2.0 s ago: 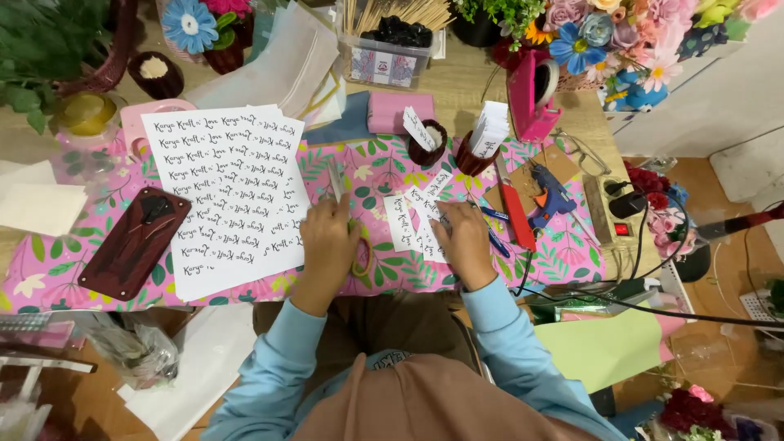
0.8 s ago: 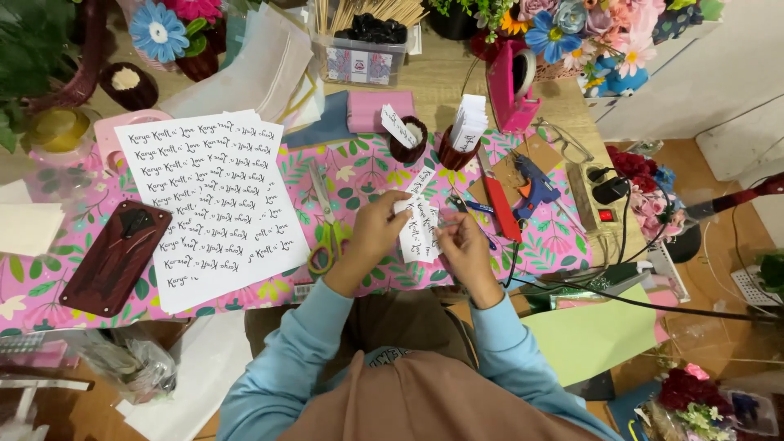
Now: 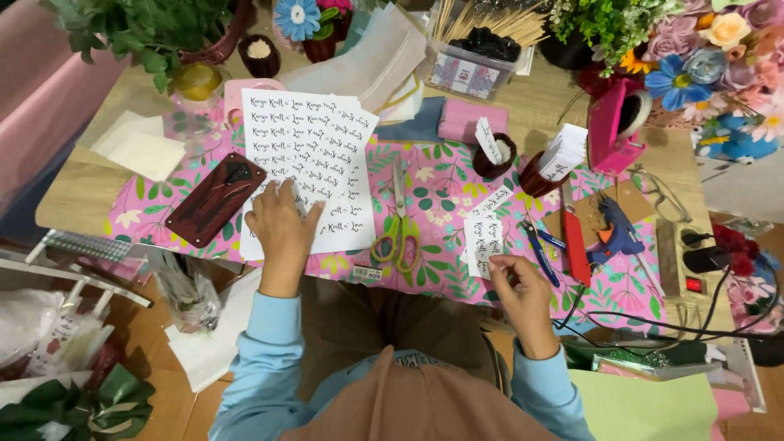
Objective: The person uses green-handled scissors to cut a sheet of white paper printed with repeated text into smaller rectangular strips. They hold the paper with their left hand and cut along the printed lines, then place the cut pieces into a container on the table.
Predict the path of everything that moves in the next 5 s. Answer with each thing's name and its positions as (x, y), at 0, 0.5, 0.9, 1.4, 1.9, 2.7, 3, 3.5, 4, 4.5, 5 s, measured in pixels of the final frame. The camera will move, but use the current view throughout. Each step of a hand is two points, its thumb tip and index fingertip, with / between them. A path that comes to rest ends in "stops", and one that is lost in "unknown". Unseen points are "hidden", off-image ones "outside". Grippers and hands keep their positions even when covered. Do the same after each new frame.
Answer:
green-handled scissors: (399, 223) (394, 219) (393, 217) (408, 243) (459, 234) (473, 243) (474, 238) (482, 244) (502, 247) (459, 292) (460, 283)
printed white half sheet of paper: (328, 172) (327, 171) (334, 155) (341, 217) (340, 216) (347, 218) (363, 242) (377, 246) (390, 231) (401, 211) (411, 219)
left hand: (319, 206)/(288, 185) (317, 211)/(282, 171) (301, 201)/(293, 171) (313, 226)/(316, 198) (287, 208)/(303, 198) (313, 250)/(321, 242) (325, 268)/(332, 259) (397, 326)/(380, 327) (425, 258)/(397, 287) (444, 232)/(430, 206) (453, 235)/(439, 226)
right hand: (490, 268)/(491, 263) (385, 266)/(387, 246) (394, 260)/(407, 254) (412, 268)/(430, 253) (471, 268)/(486, 259) (463, 273)/(453, 274) (470, 257)/(454, 270) (452, 275)/(473, 293) (483, 286)/(478, 272) (462, 345)/(437, 311) (456, 337)/(438, 304)

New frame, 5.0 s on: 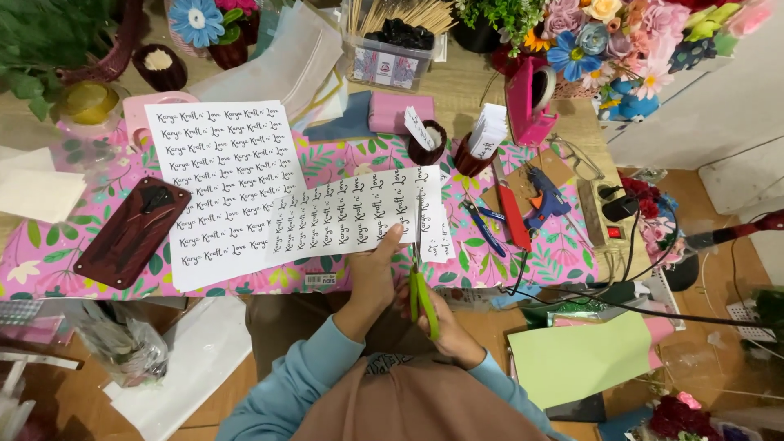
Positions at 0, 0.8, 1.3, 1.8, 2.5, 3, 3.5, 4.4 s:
green-handled scissors: (416, 267) (422, 271) (428, 275) (428, 272) (434, 264) (434, 261) (428, 278) (427, 274)
printed white half sheet of paper: (358, 213) (362, 216) (366, 223) (368, 228) (370, 231) (360, 231) (351, 216) (370, 221)
left hand: (402, 222)/(386, 215) (408, 231)/(388, 206) (404, 235)/(380, 208) (407, 240)/(388, 216) (413, 246)/(394, 223) (406, 243)/(384, 220) (397, 223)/(376, 204) (417, 233)/(392, 212)
right hand: (422, 321)/(399, 292) (424, 316)/(410, 309) (422, 327)/(417, 322) (419, 318)/(418, 322) (435, 303)/(422, 307) (437, 292)/(427, 302) (444, 321)/(425, 310) (433, 322)/(408, 306)

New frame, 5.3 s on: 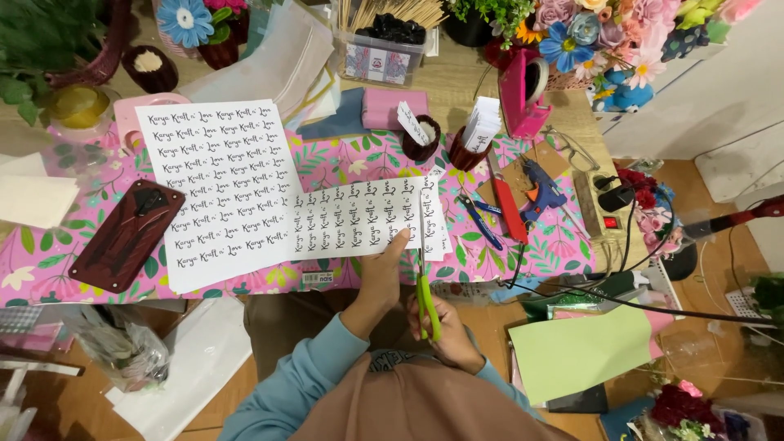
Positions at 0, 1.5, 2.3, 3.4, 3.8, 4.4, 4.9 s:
green-handled scissors: (423, 269) (430, 262) (414, 271) (423, 268) (426, 265) (426, 255) (438, 252)
printed white half sheet of paper: (364, 218) (360, 231) (341, 213) (361, 219) (367, 225) (362, 224) (352, 223)
left hand: (407, 232)/(389, 207) (391, 245)/(369, 220) (383, 222)/(365, 200) (399, 229)/(378, 203) (405, 239)/(391, 212) (406, 237)/(387, 218) (398, 236)/(389, 219)
right hand: (418, 313)/(412, 316) (430, 299)/(418, 305) (426, 319)/(402, 312) (419, 321)/(416, 315) (426, 304)/(416, 309) (420, 293)/(416, 298) (441, 300)/(416, 291)

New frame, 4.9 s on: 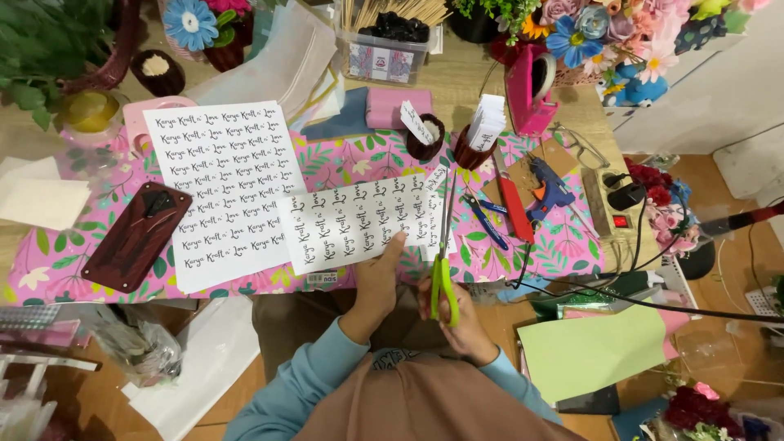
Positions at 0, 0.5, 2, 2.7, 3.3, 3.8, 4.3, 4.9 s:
green-handled scissors: (442, 251) (420, 270) (428, 264) (429, 253) (429, 253) (429, 262) (420, 260) (422, 262)
printed white half sheet of paper: (355, 223) (362, 211) (377, 219) (374, 220) (370, 221) (355, 205) (370, 207) (372, 205)
left hand: (402, 235)/(393, 218) (405, 225)/(394, 204) (408, 235)/(395, 211) (409, 235)/(405, 233) (404, 237)/(395, 227) (387, 216)/(368, 193) (407, 219)/(390, 196) (396, 217)/(382, 194)
right hand: (446, 300)/(421, 291) (430, 318)/(406, 305) (430, 306)/(420, 309) (425, 289)/(437, 309) (422, 297)/(429, 303) (450, 304)/(417, 302) (431, 310)/(406, 300) (423, 304)/(416, 306)

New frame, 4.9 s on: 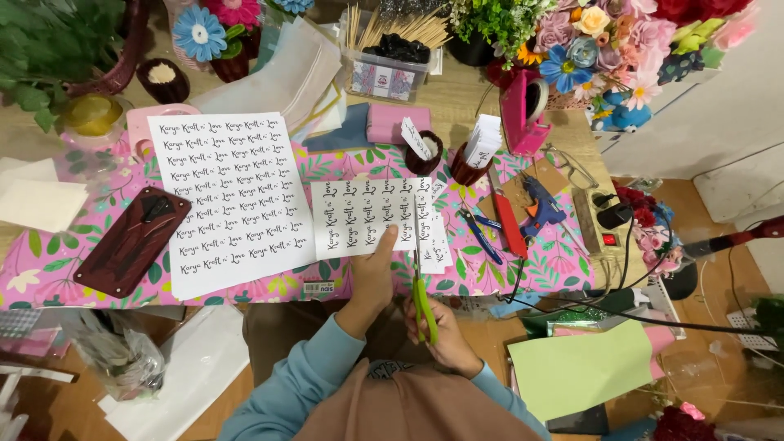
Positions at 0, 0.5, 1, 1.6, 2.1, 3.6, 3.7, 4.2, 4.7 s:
printed white half sheet of paper: (371, 217) (381, 225) (382, 229) (386, 235) (365, 224) (393, 221) (395, 222) (399, 230) (399, 239)
left hand: (394, 229)/(380, 206) (403, 237)/(382, 212) (406, 241)/(388, 216) (411, 249)/(393, 226) (389, 235)/(371, 218) (405, 233)/(382, 207) (407, 235)/(385, 208) (412, 245)/(395, 223) (415, 252)/(397, 232)
right hand: (418, 316)/(411, 319) (424, 316)/(411, 319) (423, 313)/(413, 318) (430, 303)/(421, 315) (453, 309)/(419, 313) (419, 324)/(417, 324) (418, 323)/(417, 323) (430, 316)/(418, 321) (429, 307)/(418, 316)

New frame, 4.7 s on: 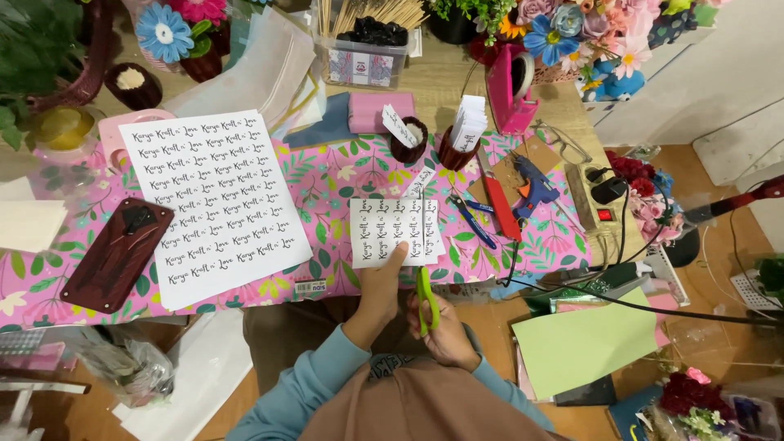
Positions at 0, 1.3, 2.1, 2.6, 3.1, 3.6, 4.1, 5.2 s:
printed white half sheet of paper: (388, 233) (389, 213) (391, 216) (398, 224) (395, 231) (389, 230) (370, 218) (392, 210)
left hand: (404, 246)/(386, 225) (403, 229)/(390, 217) (393, 234)/(387, 215) (403, 242)/(396, 224) (405, 248)/(402, 236) (394, 244)/(393, 244) (383, 228)/(381, 229) (397, 232)/(397, 216)
right hand: (424, 299)/(413, 309) (420, 315)/(403, 302) (414, 316)/(412, 317) (423, 308)/(415, 315) (424, 294)/(418, 309) (426, 288)/(414, 301) (457, 283)/(416, 301) (419, 312)/(408, 310)

